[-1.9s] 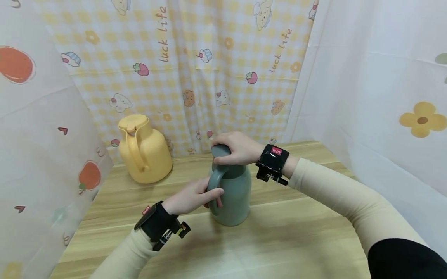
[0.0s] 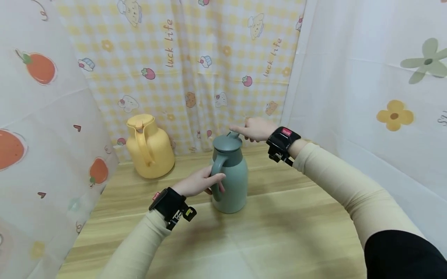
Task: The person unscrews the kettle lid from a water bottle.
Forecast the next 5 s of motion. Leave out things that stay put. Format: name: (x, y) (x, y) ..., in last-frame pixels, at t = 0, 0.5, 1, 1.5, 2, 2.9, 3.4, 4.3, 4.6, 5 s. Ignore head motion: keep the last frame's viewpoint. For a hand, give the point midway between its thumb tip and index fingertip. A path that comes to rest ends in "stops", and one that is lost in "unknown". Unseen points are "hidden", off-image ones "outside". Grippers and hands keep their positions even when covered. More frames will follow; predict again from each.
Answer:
green thermos kettle: (229, 180) (229, 180) (228, 181) (229, 181) (229, 181) (228, 180) (229, 177) (232, 179) (236, 176) (247, 172)
green kettle lid with white stopper: (227, 143) (226, 144) (225, 144) (226, 143) (226, 143) (224, 142) (226, 139) (229, 139) (233, 138) (243, 134)
left hand: (221, 181) (221, 181) (221, 180) (222, 180) (223, 180) (223, 180) (222, 177) (199, 146) (209, 141) (223, 137)
right hand: (237, 135) (221, 137) (220, 146) (219, 142) (222, 144) (222, 144) (234, 128) (210, 172) (226, 172) (258, 163)

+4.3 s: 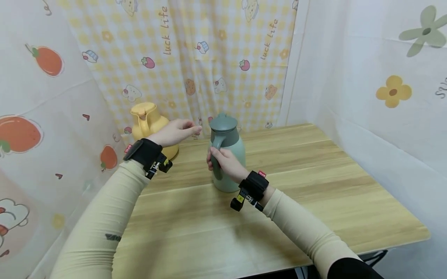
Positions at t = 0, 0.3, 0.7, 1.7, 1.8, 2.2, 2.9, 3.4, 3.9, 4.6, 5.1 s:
green thermos kettle: (228, 160) (232, 157) (242, 154) (243, 154) (242, 154) (240, 154) (239, 154) (240, 154) stops
green kettle lid with white stopper: (223, 122) (228, 122) (238, 118) (239, 120) (239, 121) (239, 121) (239, 120) (240, 120) (241, 120) stops
left hand: (196, 130) (205, 125) (218, 121) (233, 121) (234, 121) (235, 121) stops
right hand: (207, 154) (222, 153) (253, 145) (255, 148) stops

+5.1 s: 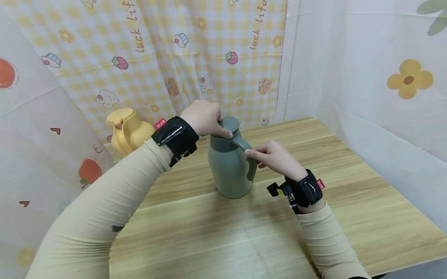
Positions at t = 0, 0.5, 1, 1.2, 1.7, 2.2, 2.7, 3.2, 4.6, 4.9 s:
left hand: (219, 130) (218, 133) (230, 128) (229, 131) (230, 132) (229, 132) (231, 132) (231, 131) (236, 128) (232, 133)
right hand: (245, 157) (244, 157) (245, 159) (246, 162) (241, 168) stops

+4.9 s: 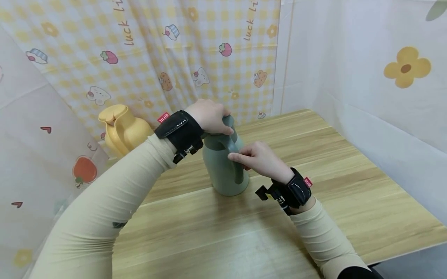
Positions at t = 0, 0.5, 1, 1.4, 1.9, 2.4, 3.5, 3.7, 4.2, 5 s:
green thermos kettle: (225, 163) (225, 163) (225, 162) (225, 162) (226, 161) (227, 161) (228, 162) (229, 162) (227, 169) (216, 174)
green kettle lid with white stopper: (223, 123) (218, 124) (218, 125) (219, 125) (222, 124) (224, 123) (225, 123) (226, 123) (217, 128) (206, 131)
left hand: (225, 128) (218, 117) (211, 130) (213, 131) (219, 130) (223, 130) (228, 127) (225, 132) (200, 147) (195, 162)
right hand: (236, 163) (236, 164) (236, 163) (236, 163) (236, 163) (238, 163) (239, 163) (238, 163) (219, 174) (191, 180)

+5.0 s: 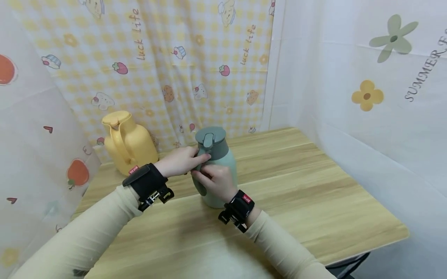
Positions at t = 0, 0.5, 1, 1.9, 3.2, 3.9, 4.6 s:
green thermos kettle: (217, 172) (216, 176) (215, 173) (206, 168) stops
green kettle lid with white stopper: (210, 136) (210, 135) (209, 134) (202, 131) stops
left hand: (200, 161) (201, 161) (201, 157) (187, 153) stops
right hand: (195, 177) (204, 170) (214, 145) (201, 117) (199, 138) (198, 132) (193, 132)

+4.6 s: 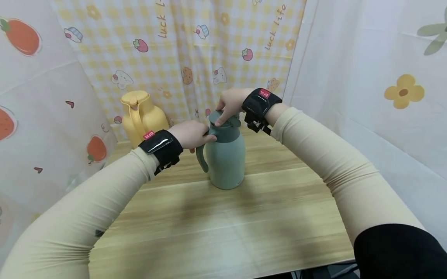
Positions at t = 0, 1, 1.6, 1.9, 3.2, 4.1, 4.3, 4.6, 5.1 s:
green thermos kettle: (226, 157) (227, 156) (225, 157) (226, 157) (227, 157) (222, 155) (216, 153) (211, 152) (211, 153)
green kettle lid with white stopper: (223, 119) (224, 119) (222, 119) (223, 119) (250, 99) (263, 163) (257, 165) (248, 168) (245, 168)
left hand: (207, 141) (208, 141) (208, 141) (208, 141) (211, 141) (201, 139) stops
right hand: (214, 119) (218, 121) (212, 122) (214, 121) (248, 88) (264, 169) (258, 172) (253, 178) (251, 185)

